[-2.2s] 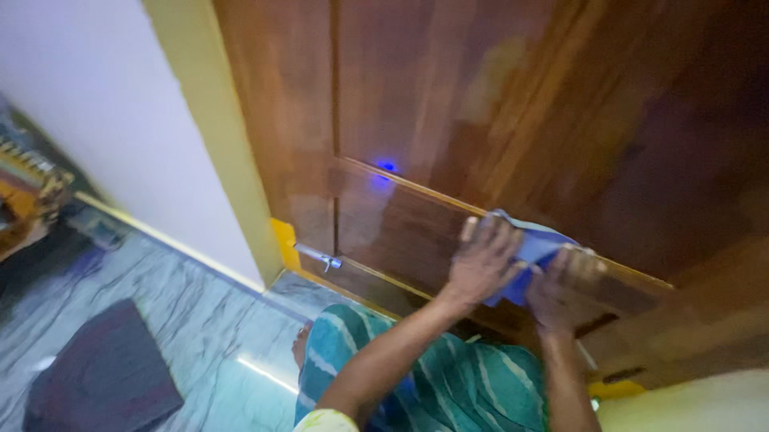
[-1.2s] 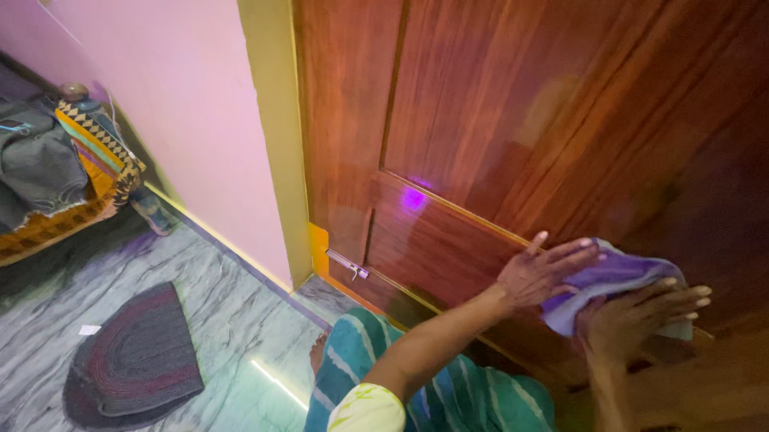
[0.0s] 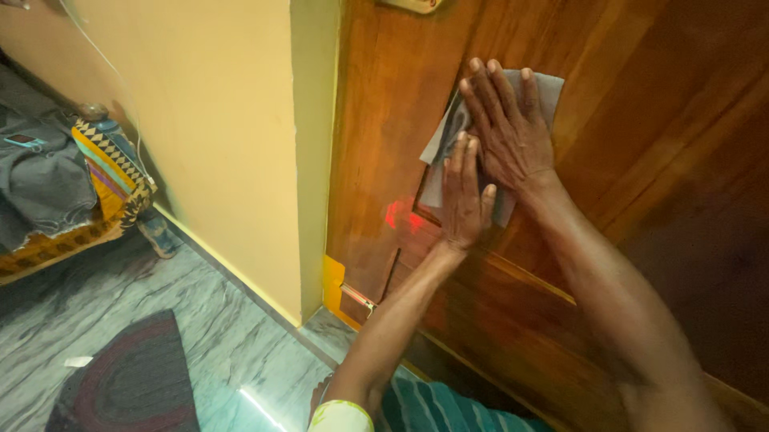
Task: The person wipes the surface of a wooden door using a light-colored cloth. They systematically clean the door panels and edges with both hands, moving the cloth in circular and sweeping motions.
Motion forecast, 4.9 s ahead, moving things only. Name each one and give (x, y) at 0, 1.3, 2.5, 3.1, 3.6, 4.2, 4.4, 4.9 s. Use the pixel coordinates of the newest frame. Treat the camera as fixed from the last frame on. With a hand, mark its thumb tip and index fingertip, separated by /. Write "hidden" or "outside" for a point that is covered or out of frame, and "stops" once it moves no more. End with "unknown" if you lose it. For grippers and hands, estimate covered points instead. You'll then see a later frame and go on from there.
light blue-gray cleaning cloth: (490, 138) (435, 108) (369, 131) (472, 69) (576, 76) outside outside outside
left hand: (496, 186)/(474, 145) (415, 143)/(398, 105) (401, 163)/(368, 128) (499, 133)/(479, 71) (569, 122)/(560, 79) (750, 167)/(760, 100) outside outside
right hand: (464, 132)/(465, 77) (417, 153)/(423, 82) (388, 135)/(363, 106) (476, 93)/(499, 35) (563, 116)/(638, 40) (749, 144)/outside outside outside

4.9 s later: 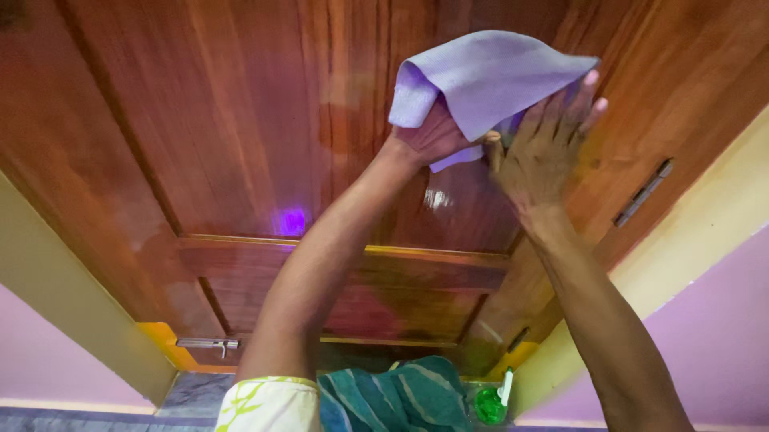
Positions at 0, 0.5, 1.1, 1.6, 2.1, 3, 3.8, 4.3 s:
light blue-gray cleaning cloth: (487, 86) (509, 76) (538, 89) (579, 83) (649, 79) (617, 56) (522, 42) (429, 42)
left hand: (484, 126)/(485, 77) (496, 100)/(516, 61) (507, 130)/(524, 108) (595, 136)/(635, 47) (661, 70)/(706, 48) (594, 111)/(564, 113) (513, 107)/(534, 29) (434, 111)/(435, 26)
right hand: (484, 131)/(551, 80) (485, 155)/(499, 118) (529, 124)/(581, 58) (572, 121)/(651, 62) (650, 118)/(737, 80) (614, 105)/(699, 50) (496, 107)/(566, 25) (412, 101)/(469, 19)

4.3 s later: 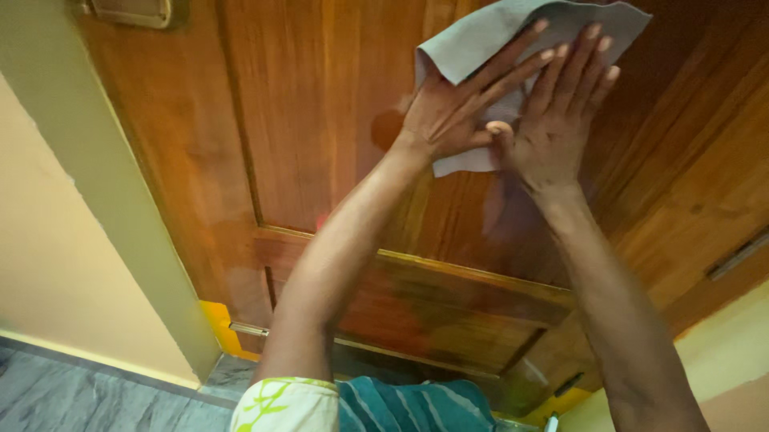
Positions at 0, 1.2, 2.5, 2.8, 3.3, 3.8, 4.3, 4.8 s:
light blue-gray cleaning cloth: (523, 72) (364, 75) (314, 182) (362, 160) (484, 150) (576, 177) (572, 211) (545, 256)
left hand: (513, 138)/(536, 58) (343, 128)/(355, 52) (313, 210)/(300, 166) (354, 190)/(350, 145) (458, 181)/(480, 133) (541, 212)/(586, 166) (544, 242)/(579, 209) (514, 270)/(547, 246)
right hand: (495, 126)/(567, 54) (341, 107)/(369, 22) (304, 214)/(315, 154) (344, 194)/(369, 135) (453, 184)/(505, 121) (537, 208)/(608, 162) (534, 237)/(601, 201) (505, 273)/(569, 241)

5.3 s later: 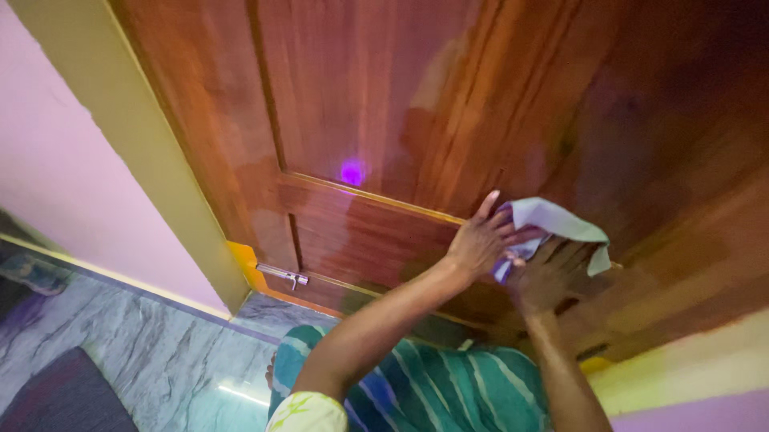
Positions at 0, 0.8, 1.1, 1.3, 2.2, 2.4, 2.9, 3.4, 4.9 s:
light blue-gray cleaning cloth: (547, 233) (449, 241) (422, 235) (404, 230) (304, 202) (291, 190) (270, 127) (258, 41) (280, 185)
left hand: (515, 250)/(543, 229) (426, 262)/(434, 237) (404, 259)/(409, 232) (388, 252)/(391, 227) (324, 219)/(285, 202) (317, 210)/(276, 198) (302, 176)/(262, 152) (315, 176)/(276, 146) (291, 199)/(264, 180)
right hand: (509, 249)/(566, 230) (420, 260)/(457, 235) (400, 256)/(430, 232) (385, 253)/(408, 227) (313, 232)/(292, 198) (303, 223)/(274, 189) (275, 155)/(244, 119) (248, 76)/outside (294, 186)/(262, 163)

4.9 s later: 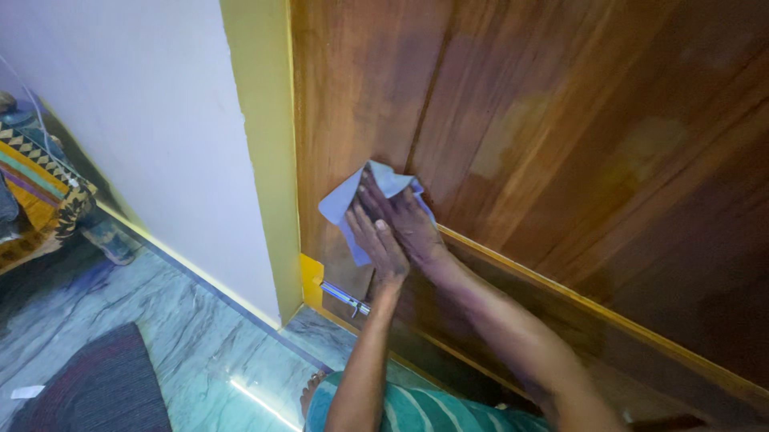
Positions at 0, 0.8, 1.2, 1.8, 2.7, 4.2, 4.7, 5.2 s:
light blue-gray cleaning cloth: (373, 206) (448, 231) (466, 264) (520, 313) (636, 359) (732, 295) (686, 220) (601, 175)
left hand: (383, 223)/(357, 198) (461, 270)/(448, 227) (484, 307)/(477, 264) (532, 359)/(534, 312) (625, 395)/(639, 365) (709, 339)/(713, 289) (670, 272)/(674, 208) (598, 222)/(581, 183)
right hand: (383, 210)/(361, 183) (448, 252)/(464, 217) (471, 283)/(493, 257) (518, 323)/(556, 309) (618, 348)/(647, 340) (688, 288)/outside (653, 224)/(759, 215) (580, 185)/(653, 153)

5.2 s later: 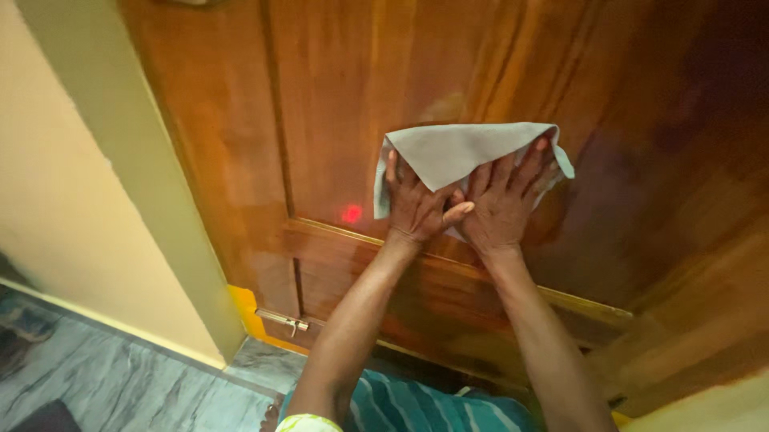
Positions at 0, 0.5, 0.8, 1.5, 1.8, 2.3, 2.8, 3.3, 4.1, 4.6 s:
light blue-gray cleaning cloth: (466, 166) (394, 154) (353, 156) (360, 138) (375, 121) (433, 96) (525, 78) (602, 103) (679, 162) (626, 200)
left hand: (476, 207)/(457, 175) (408, 191)/(389, 143) (366, 193)/(350, 143) (369, 146)/(345, 92) (388, 123)/(359, 53) (451, 98)/(428, 25) (540, 92)/(536, 3) (613, 123)/(639, 34) (682, 192)/(741, 128) (631, 223)/(657, 178)
right hand: (452, 177)/(493, 140) (387, 174)/(413, 132) (347, 181)/(365, 136) (357, 162)/(368, 115) (371, 152)/(383, 88) (417, 134)/(453, 56) (498, 126)/(567, 45) (568, 137)/(680, 69) (649, 192)/outside (598, 226)/(709, 202)

